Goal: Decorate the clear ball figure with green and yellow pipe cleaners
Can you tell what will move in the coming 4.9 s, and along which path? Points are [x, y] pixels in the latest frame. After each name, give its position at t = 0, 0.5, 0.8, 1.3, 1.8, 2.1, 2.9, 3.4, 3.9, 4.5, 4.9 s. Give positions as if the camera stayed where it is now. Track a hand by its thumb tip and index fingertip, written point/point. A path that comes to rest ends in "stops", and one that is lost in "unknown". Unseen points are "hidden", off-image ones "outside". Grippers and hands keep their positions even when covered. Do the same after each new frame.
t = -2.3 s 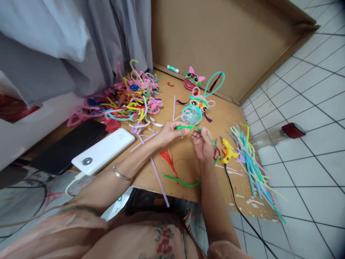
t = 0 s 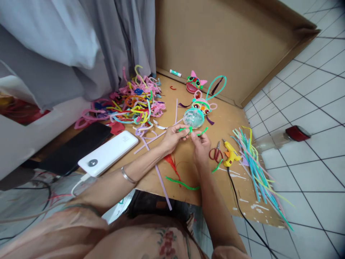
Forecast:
twisted green pipe cleaner bundle: [190, 129] [194, 135] [195, 137] [192, 128] [192, 129] [191, 129] [191, 130] [189, 128] [195, 134] [189, 140] [188, 144]
left hand: [193, 132]/[189, 131] [194, 133]/[196, 134] [196, 140]/[195, 136] [194, 135]/[190, 130] [194, 136]/[191, 129] [192, 134]/[189, 129] [191, 133]/[187, 129] [191, 134]/[187, 127] [196, 138]/[194, 136] [193, 141]/[190, 143] [193, 146]/[188, 148]
right hand: [192, 133]/[193, 135] [199, 131]/[198, 134] [198, 131]/[198, 137] [192, 133]/[193, 131] [196, 134]/[192, 135] [196, 133]/[193, 135] [199, 132]/[196, 133] [190, 135]/[189, 136] [198, 130]/[196, 135] [197, 133]/[196, 133] [202, 131]/[201, 133]

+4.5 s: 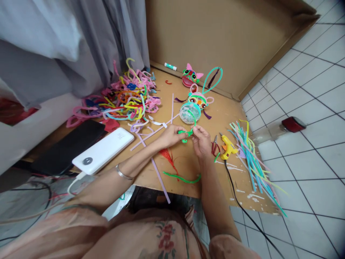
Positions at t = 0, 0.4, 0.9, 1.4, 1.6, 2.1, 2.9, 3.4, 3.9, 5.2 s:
twisted green pipe cleaner bundle: [185, 135] [184, 139] [186, 140] [185, 146] [182, 136] [183, 121] [188, 125] [188, 125] [189, 127] [182, 125]
kinked green pipe cleaner: hidden [200, 125] [208, 128] [207, 129] [210, 128] [229, 138] [208, 136] stops
left hand: [190, 136]/[187, 138] [190, 141]/[184, 143] [191, 140]/[186, 142] [190, 146]/[185, 146] [186, 136]/[182, 139] [188, 127]/[184, 121] [190, 131]/[183, 128] [189, 129]/[183, 128] [190, 132]/[184, 127] [182, 118]/[179, 124]
right hand: [193, 128]/[193, 128] [198, 125]/[198, 128] [203, 124]/[204, 126] [207, 123]/[208, 127] [212, 123]/[213, 127] [234, 131]/[235, 135] [189, 132]/[185, 141] [186, 137]/[182, 138] [187, 141]/[183, 144] [183, 127]/[182, 129]

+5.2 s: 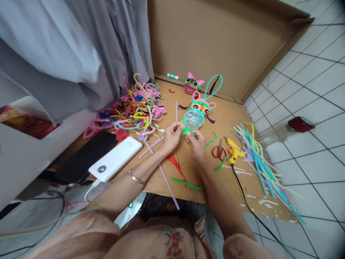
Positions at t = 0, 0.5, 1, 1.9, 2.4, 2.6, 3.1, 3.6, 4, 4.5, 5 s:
twisted green pipe cleaner bundle: [187, 131] [187, 135] [182, 136] [198, 133] [192, 128] [192, 129] [188, 125] [195, 141] [190, 132] [193, 141] [197, 137]
left hand: [187, 125]/[184, 130] [183, 124]/[180, 131] [182, 121]/[179, 126] [193, 139]/[197, 134] unknown
right hand: [188, 132]/[187, 135] [190, 136]/[190, 139] [185, 136]/[186, 141] [197, 133]/[196, 137] [197, 131]/[195, 132] [194, 132]/[192, 134] [191, 132]/[190, 131] [198, 130]/[197, 132] [201, 131]/[200, 132] [204, 142]/[200, 145] [262, 174]/[250, 171]

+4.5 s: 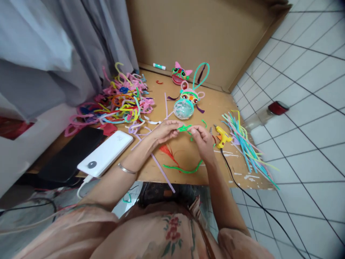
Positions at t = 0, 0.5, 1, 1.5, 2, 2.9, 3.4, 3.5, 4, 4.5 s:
twisted green pipe cleaner bundle: [184, 129] [188, 126] [208, 150] [211, 153] [215, 156] [232, 156] [236, 167] [234, 167] [198, 136] [176, 130]
kinked green pipe cleaner: [204, 124] [204, 124] [204, 124] [204, 124] [201, 134] [237, 142] [253, 148] [255, 147] hidden hidden
long green pipe cleaner: [189, 172] [189, 172] [189, 172] [189, 172] [189, 172] [189, 172] [205, 163] [204, 156] [195, 104] [163, 93]
left hand: [185, 128]/[186, 128] [190, 128]/[187, 130] [206, 153]/[201, 147] [209, 157]/[204, 149] [194, 142]/[196, 145] [222, 150]/[223, 153] [195, 166]/[195, 167] [198, 158]/[199, 159] [196, 145]/[197, 147] [178, 132]/[177, 136]
right hand: [194, 129]/[191, 132] [244, 150]/[235, 149] [210, 149]/[211, 155] [214, 151]/[213, 158] [218, 152]/[215, 157] [231, 145]/[227, 150] [236, 159]/[239, 161] [234, 159]/[235, 162] [202, 126]/[191, 131] [183, 119]/[175, 121]

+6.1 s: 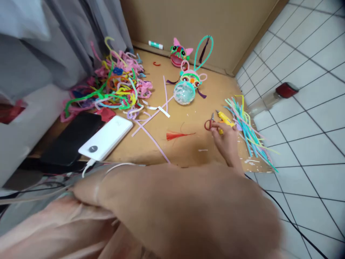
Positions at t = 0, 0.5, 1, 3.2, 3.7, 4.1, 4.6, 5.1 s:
bunch of straight pastel pipe cleaners: [246, 129] [238, 114] [241, 112] hidden [241, 127] [241, 127] [234, 122] [236, 123]
right hand: [213, 130]/[209, 128] [247, 104]/[243, 101] [240, 110]/[235, 107] unknown

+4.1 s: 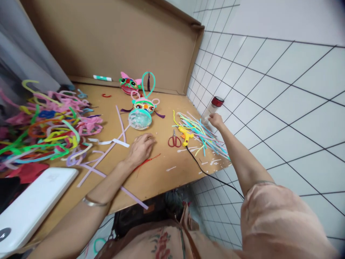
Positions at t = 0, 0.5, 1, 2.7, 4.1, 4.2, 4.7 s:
pale yellow pipe cleaner: hidden hidden hidden hidden [216, 117] [222, 112] [224, 87]
bunch of straight pastel pipe cleaners: [201, 134] [193, 132] [194, 132] [201, 136] [202, 130] [203, 130] [201, 136]
left hand: [152, 144]/[156, 142] [152, 144]/[155, 142] [153, 144]/[156, 143] [154, 145]/[157, 144] [130, 119]/[134, 120] [130, 121]/[134, 120] [134, 116]/[137, 116]
right hand: [209, 119]/[207, 120] [194, 123]/[192, 123] [195, 122]/[193, 122] unknown

